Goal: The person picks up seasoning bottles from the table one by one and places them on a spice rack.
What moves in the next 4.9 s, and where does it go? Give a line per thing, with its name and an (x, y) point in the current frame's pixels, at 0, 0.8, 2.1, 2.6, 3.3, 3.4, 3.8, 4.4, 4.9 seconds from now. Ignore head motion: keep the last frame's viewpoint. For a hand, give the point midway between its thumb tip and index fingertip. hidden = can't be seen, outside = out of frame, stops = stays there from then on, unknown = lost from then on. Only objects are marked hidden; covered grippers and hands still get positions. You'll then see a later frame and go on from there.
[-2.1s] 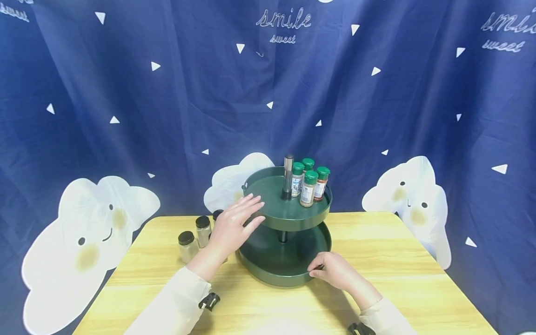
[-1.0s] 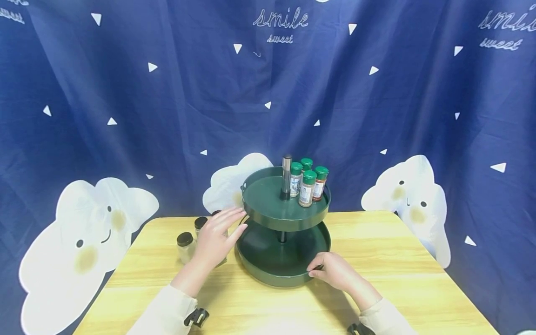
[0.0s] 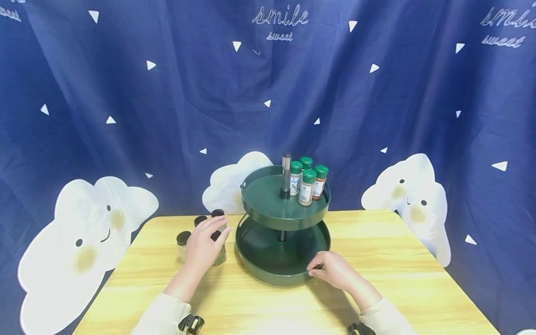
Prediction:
black-capped jar of green herbs: (219, 248) (219, 248) (220, 247) (220, 247) (221, 247) (221, 247) (224, 247) (227, 241) (231, 237)
left hand: (227, 226) (224, 230) (219, 235) (219, 235) (219, 236) (219, 236) (220, 234) (222, 231) (227, 227)

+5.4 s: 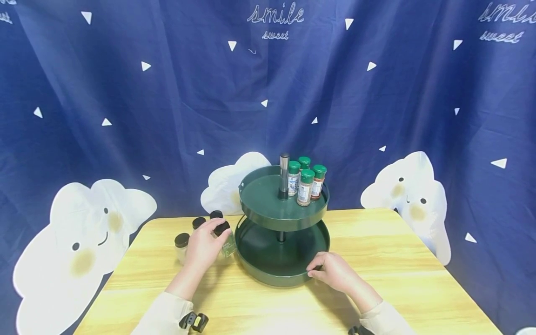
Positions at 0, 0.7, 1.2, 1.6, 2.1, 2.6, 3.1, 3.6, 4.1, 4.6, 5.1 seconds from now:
black-capped jar of green herbs: (226, 239) (233, 236) (239, 233) (245, 234) (253, 233) (258, 232) (263, 234) (267, 238) stops
left hand: (226, 226) (232, 222) (237, 218) (246, 220) (253, 219) (257, 222) (259, 224) (264, 224) (266, 222) stops

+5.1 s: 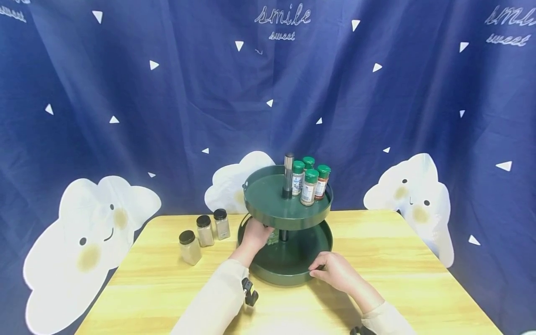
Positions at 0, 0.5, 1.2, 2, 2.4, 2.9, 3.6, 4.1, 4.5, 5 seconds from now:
left hand: (272, 219) (272, 218) (273, 218) (271, 221) (268, 223) (262, 221) (245, 220) (227, 219) (215, 218) (202, 219)

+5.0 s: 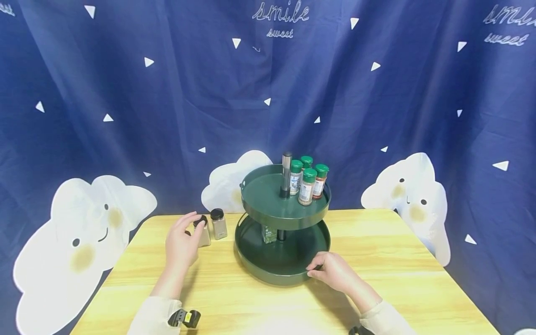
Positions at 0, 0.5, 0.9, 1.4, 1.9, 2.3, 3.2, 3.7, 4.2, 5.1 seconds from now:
black-capped jar of beige powder: (185, 248) (185, 248) (185, 248) (188, 249) (188, 250) (189, 249) (192, 248) (193, 250) (195, 251) (199, 252)
left hand: (199, 220) (190, 225) (187, 230) (187, 233) (187, 236) (187, 236) (187, 236) (188, 237) (189, 238) (192, 239)

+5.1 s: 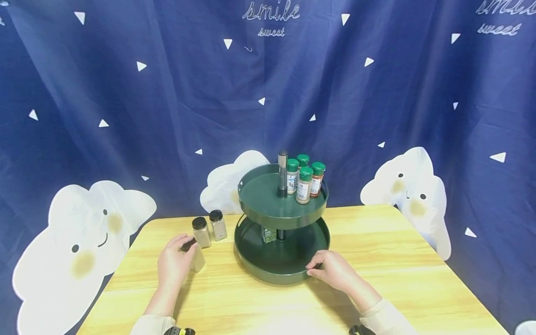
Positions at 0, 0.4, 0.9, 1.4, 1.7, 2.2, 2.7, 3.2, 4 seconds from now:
black-capped jar of beige powder: (194, 255) (196, 255) (200, 253) (206, 251) (209, 249) (216, 242) (219, 236) (224, 231) (232, 226)
left hand: (191, 241) (193, 241) (198, 240) (205, 238) (208, 236) (215, 230) (218, 224) (223, 219) (232, 212)

